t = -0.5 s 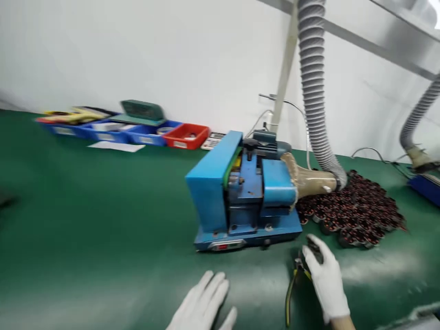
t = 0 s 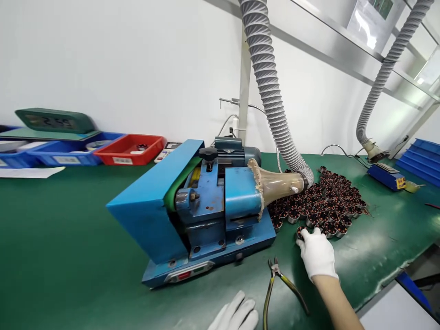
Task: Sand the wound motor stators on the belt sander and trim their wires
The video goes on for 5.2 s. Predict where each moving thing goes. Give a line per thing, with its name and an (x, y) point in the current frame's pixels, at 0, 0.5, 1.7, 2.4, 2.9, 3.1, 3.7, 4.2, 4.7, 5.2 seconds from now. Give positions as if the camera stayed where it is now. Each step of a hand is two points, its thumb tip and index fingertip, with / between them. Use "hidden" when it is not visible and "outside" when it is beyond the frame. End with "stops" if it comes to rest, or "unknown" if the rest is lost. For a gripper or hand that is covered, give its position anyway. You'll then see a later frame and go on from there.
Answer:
copper-wound motor stator: (303, 234) (258, 327) (248, 260) (250, 242) (248, 243) (244, 295) (246, 329) outside (243, 253) (247, 238)
right hand: (301, 241)/(300, 238) (271, 308)/(268, 283) (230, 286)/(246, 247) (236, 246)/(245, 232) (235, 253)/(244, 238) (242, 314)/(246, 276) (254, 297)/(256, 294) (257, 267)/(259, 265) (233, 260)/(243, 241) (237, 236)/(245, 228)

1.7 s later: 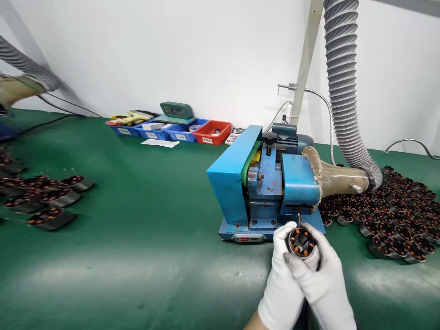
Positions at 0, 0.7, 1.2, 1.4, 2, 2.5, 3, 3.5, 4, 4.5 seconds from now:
copper-wound motor stator: (302, 243) (305, 226) (303, 226) (300, 274) (308, 310) (310, 313) (298, 234) (301, 222) (302, 277) (309, 298)
left hand: (310, 248)/(295, 226) (318, 226)/(298, 216) unknown
right hand: (286, 260)/(299, 229) (292, 226)/(299, 215) (292, 232)/(298, 220) (298, 290)/(302, 257) (317, 284)/(317, 281) (324, 257)/(324, 255) (290, 238)/(297, 223) (294, 217)/(298, 211) (304, 274)/(307, 261) (316, 262)/(314, 255)

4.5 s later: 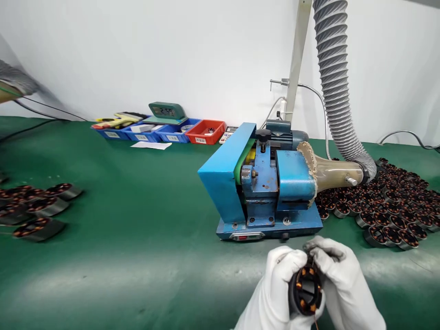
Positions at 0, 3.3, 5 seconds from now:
copper-wound motor stator: (306, 291) hidden (9, 243)
copper-wound motor stator: hidden (314, 315) (298, 287)
left hand: (307, 297)/(304, 258) (319, 310)/(314, 276) (321, 322)/(299, 251)
right hand: (312, 256)/(310, 249) (354, 239)/(346, 241) (353, 302)/(349, 259)

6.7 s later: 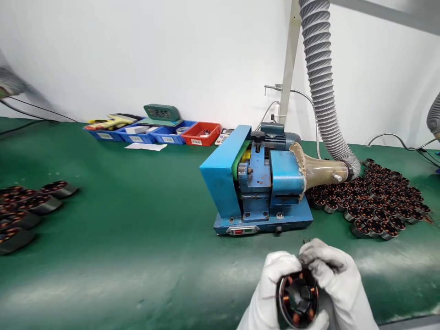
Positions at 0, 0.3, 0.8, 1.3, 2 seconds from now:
copper-wound motor stator: (298, 298) (296, 292) (289, 245) (287, 211) (286, 257)
left hand: (327, 325)/(298, 274) (302, 293)/(294, 257) (299, 252)/(281, 226) (292, 213)/(282, 204) (291, 271)/(280, 231)
right hand: (313, 269)/(309, 263) (307, 260)/(303, 247) (286, 249)/(291, 224) (278, 209)/(284, 203) (285, 256)/(287, 236)

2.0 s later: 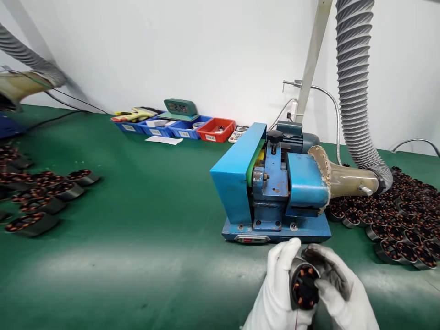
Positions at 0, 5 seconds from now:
copper-wound motor stator: (305, 285) (25, 226)
left hand: (310, 302)/(298, 250) outside/(323, 302)

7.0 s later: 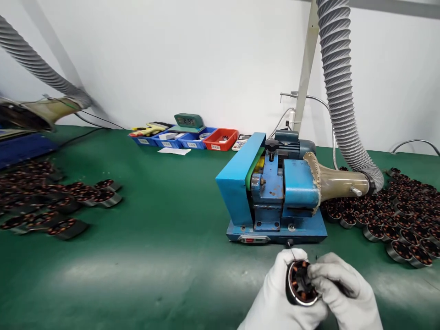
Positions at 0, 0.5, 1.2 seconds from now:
copper-wound motor stator: (302, 282) (305, 294) (305, 254)
left hand: (320, 292)/(309, 261) (326, 313)/(302, 260) (314, 264)/(295, 234)
right hand: (314, 283)/(311, 280) (321, 260)/(319, 265) (300, 264)/(303, 235)

